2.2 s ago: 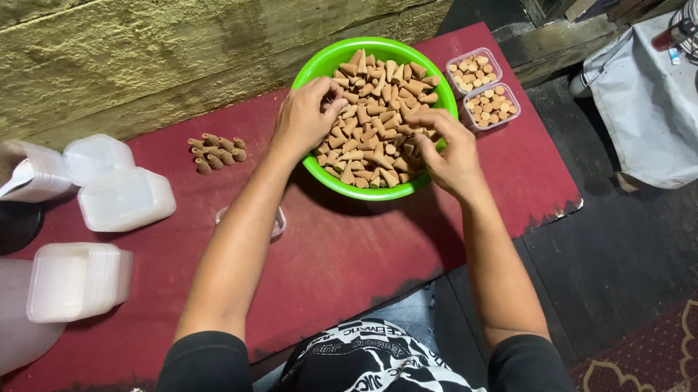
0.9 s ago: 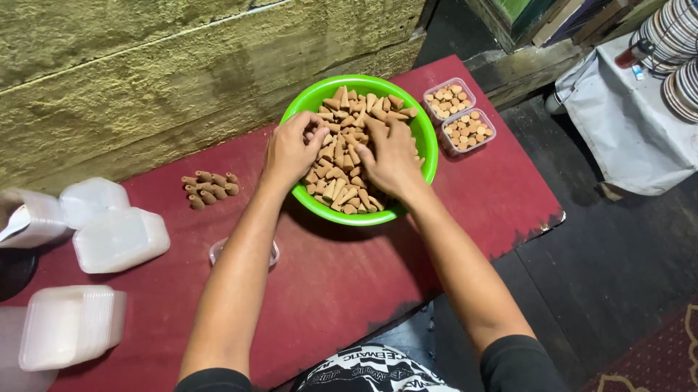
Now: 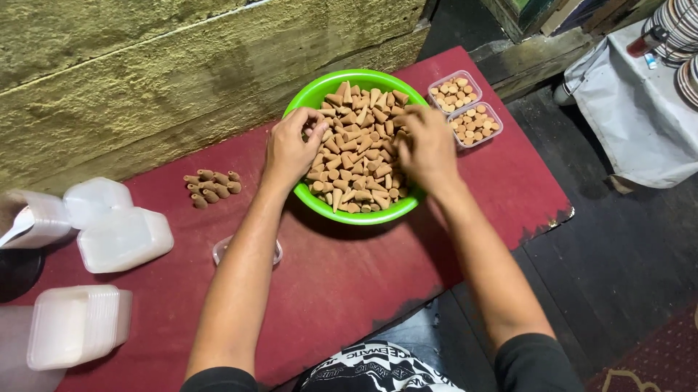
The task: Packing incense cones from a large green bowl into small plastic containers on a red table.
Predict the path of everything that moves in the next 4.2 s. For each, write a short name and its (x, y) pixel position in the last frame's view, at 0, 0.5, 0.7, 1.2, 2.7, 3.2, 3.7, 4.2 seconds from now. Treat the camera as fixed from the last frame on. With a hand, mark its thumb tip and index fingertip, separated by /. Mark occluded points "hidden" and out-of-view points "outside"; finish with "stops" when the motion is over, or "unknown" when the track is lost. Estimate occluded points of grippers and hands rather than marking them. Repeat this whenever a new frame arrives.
tan incense cone: (309, 131) (308, 131) (279, 148) (217, 242) hidden hidden hidden hidden
tan incense cone: hidden hidden (393, 127) (291, 213) hidden hidden hidden hidden
left hand: (325, 125)/(321, 125) (325, 124)/(322, 120) (297, 135)/(297, 127) (226, 242)/(221, 233) (256, 267)/(256, 262) (227, 254)/(216, 274) (251, 224)/(259, 221) (334, 169)/(332, 147)
right hand: (400, 138)/(394, 123) (405, 114)/(408, 113) (388, 135)/(387, 125) (301, 214)/(291, 207) (264, 262)/(270, 261) (271, 248)/(283, 245) (358, 206)/(350, 203) (415, 135)/(417, 128)

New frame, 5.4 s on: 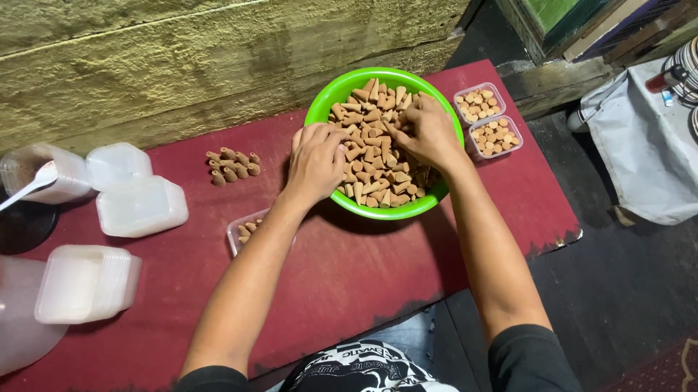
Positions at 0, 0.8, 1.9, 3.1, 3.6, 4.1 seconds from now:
tan incense cone: hidden hidden (319, 146) (270, 230) (269, 216) (277, 214)
tan incense cone: hidden hidden hidden (282, 239) (300, 233) (295, 232)
left hand: (341, 148)/(346, 141) (400, 137)/(397, 134) (311, 144)/(316, 138) (266, 243)/(264, 210) (271, 223)/(272, 208) (278, 222)/(274, 214)
right hand: (394, 135)/(401, 129) (438, 147)/(431, 147) (423, 153)/(427, 149) (283, 232)/(279, 223) (302, 230)/(298, 223) (299, 232)/(294, 226)

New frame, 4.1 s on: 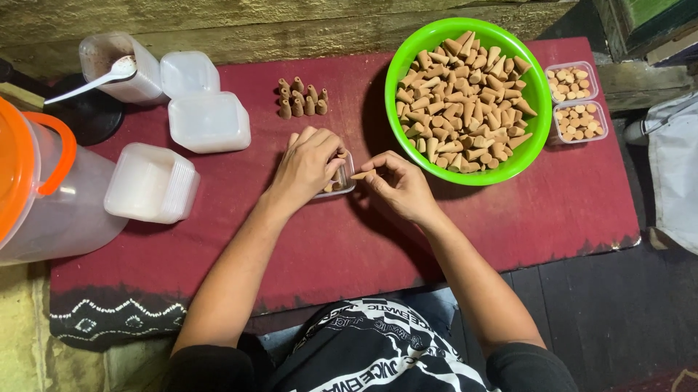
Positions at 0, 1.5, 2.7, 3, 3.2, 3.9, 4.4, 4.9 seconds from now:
right hand: (366, 176)/(362, 170) (348, 170)/(350, 170) (352, 172)/(346, 160) (354, 169)/(345, 163) (355, 169)/(348, 162) (358, 182)/(357, 168) (362, 191)/(346, 167) (404, 176)/(393, 166)

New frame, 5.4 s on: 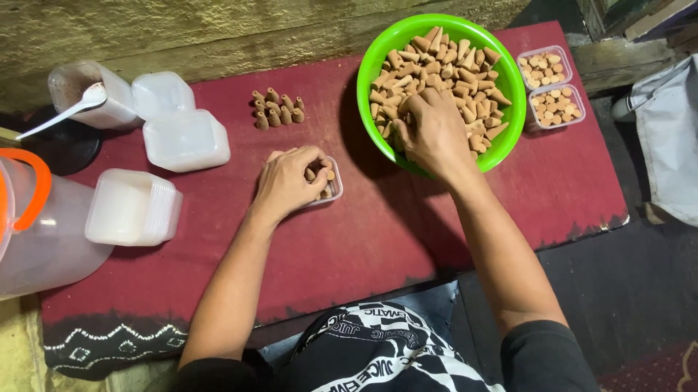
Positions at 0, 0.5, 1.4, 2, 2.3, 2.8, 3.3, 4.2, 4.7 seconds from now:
tan incense cone: hidden hidden (389, 65) (350, 174) (327, 174) hidden hidden hidden hidden
right hand: (400, 126)/(408, 118) (363, 171)/(356, 156) (397, 57)/(392, 57) (359, 175)/(353, 166) (339, 189)/(327, 177) (334, 199)/(333, 196) (338, 196)/(339, 195) (363, 181)/(362, 182) (415, 126)/(408, 123)

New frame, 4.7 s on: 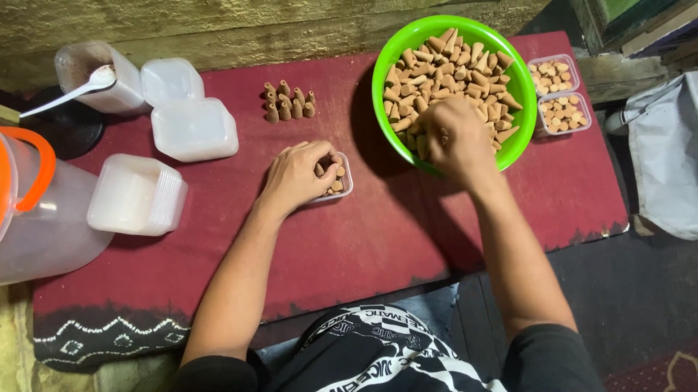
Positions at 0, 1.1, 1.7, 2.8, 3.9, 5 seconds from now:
left hand: (335, 170)/(332, 163) (335, 170)/(332, 162) (338, 170)/(334, 166) (340, 171)/(335, 171) (340, 183)/(338, 175) (335, 180)/(339, 163)
right hand: (429, 125)/(422, 122) (354, 193)/(355, 188) (358, 195)/(358, 194) (361, 199)/(359, 193) (354, 184)/(348, 179) (340, 183)/(341, 172)

